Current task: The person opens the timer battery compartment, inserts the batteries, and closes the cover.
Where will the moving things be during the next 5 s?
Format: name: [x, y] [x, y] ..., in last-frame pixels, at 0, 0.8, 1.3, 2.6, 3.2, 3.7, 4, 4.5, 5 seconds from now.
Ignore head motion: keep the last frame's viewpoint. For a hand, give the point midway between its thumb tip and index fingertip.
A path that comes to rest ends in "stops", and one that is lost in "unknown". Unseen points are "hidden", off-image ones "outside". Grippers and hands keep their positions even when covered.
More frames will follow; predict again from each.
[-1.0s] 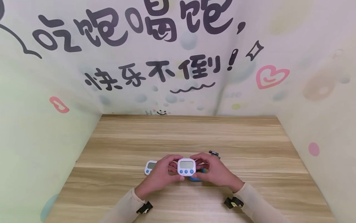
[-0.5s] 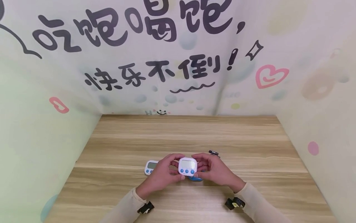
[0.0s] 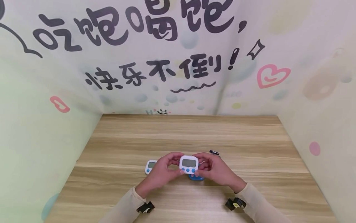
white battery cover: hidden hidden [189, 158] [196, 166] stops
right hand: [192, 165] [194, 167] [192, 165] [193, 164] [194, 168] [195, 172] [197, 172] [192, 161] [191, 161]

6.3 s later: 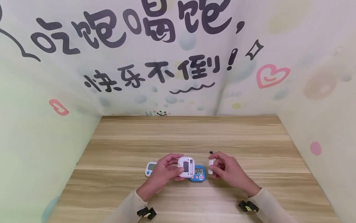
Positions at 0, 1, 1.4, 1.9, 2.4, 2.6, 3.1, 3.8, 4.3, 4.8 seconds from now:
white battery cover: [211, 166] [216, 177] stops
black AAA battery: [216, 157] [216, 157] [216, 157] [216, 157] [215, 157] [215, 158] [215, 156] [214, 149] [212, 153] [206, 157]
black AAA battery: [212, 152] [212, 152] [212, 152] [212, 152] [212, 152] [212, 152] [215, 147] [216, 141] stops
right hand: [208, 163] [213, 175] [214, 171] [214, 158] [215, 158] [216, 160] [215, 159] [213, 150] [210, 156] [203, 158]

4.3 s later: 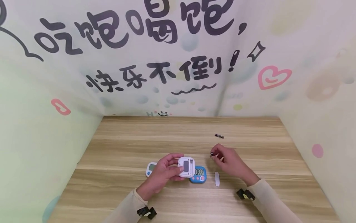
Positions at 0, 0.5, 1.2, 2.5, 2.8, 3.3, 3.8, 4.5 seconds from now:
white digital timer with blue buttons: [187, 167] [188, 167] [189, 166] [191, 167] [192, 169] [193, 172] [193, 170] [189, 169]
black AAA battery: [213, 154] [207, 158] [199, 166] [197, 167] [198, 168] [198, 171] [198, 169] [195, 168]
left hand: [183, 162] [184, 163] [186, 161] [187, 163] [189, 165] [189, 167] [189, 166] [186, 164]
right hand: [211, 156] [204, 159] [199, 169] [195, 166] [196, 167] [196, 169] [195, 168] [199, 167]

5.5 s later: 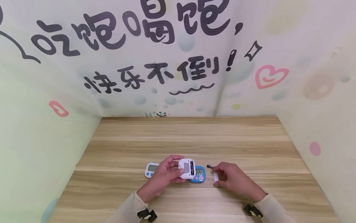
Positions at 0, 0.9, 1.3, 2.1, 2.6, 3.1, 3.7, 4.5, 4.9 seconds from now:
white digital timer with blue buttons: [187, 168] [186, 169] [187, 170] [187, 169] [186, 170] [188, 172] [190, 173] [191, 175] [192, 176]
white battery cover: [216, 178] [216, 182] [216, 183] [215, 183] [211, 181] [203, 178] [198, 174] stops
left hand: [183, 164] [183, 165] [184, 165] [184, 165] [183, 165] [185, 167] [186, 169] [188, 170] [189, 171]
right hand: [212, 178] [213, 184] [213, 186] [211, 185] [209, 183] [202, 176] [196, 174] stops

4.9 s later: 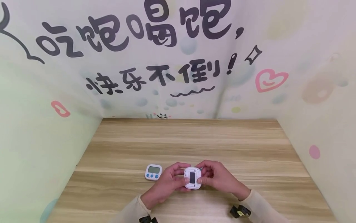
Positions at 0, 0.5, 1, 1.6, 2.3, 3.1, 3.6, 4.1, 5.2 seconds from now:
white digital timer with blue buttons: [192, 178] [192, 175] [190, 171] [190, 171] [190, 164] [189, 164] [185, 167] [177, 171] [175, 174]
white battery cover: [199, 177] [198, 175] [197, 170] [196, 170] hidden hidden hidden hidden hidden
left hand: [189, 173] [188, 170] [187, 166] [187, 166] [186, 162] [184, 166] [180, 167] [174, 170] [172, 174]
right hand: [195, 176] [194, 173] [194, 171] [195, 171] [193, 168] [192, 163] [186, 167] [178, 171] [175, 174]

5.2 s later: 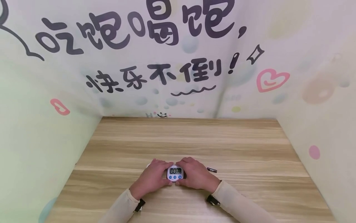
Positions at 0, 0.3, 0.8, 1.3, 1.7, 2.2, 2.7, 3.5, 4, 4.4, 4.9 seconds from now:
white digital timer with blue buttons: [149, 166] [149, 166] [154, 172] [154, 173] [154, 173] [169, 173] [180, 172] [194, 170] [193, 166] [192, 165] [189, 167]
left hand: [172, 173] [166, 171] [154, 171] [153, 172] [154, 170] [166, 169] [177, 167] [186, 166] [185, 165] stops
right hand: [176, 173] [172, 170] [160, 171] [158, 173] [159, 170] [171, 167] [183, 166] [192, 165] [192, 164] [189, 166] [184, 168]

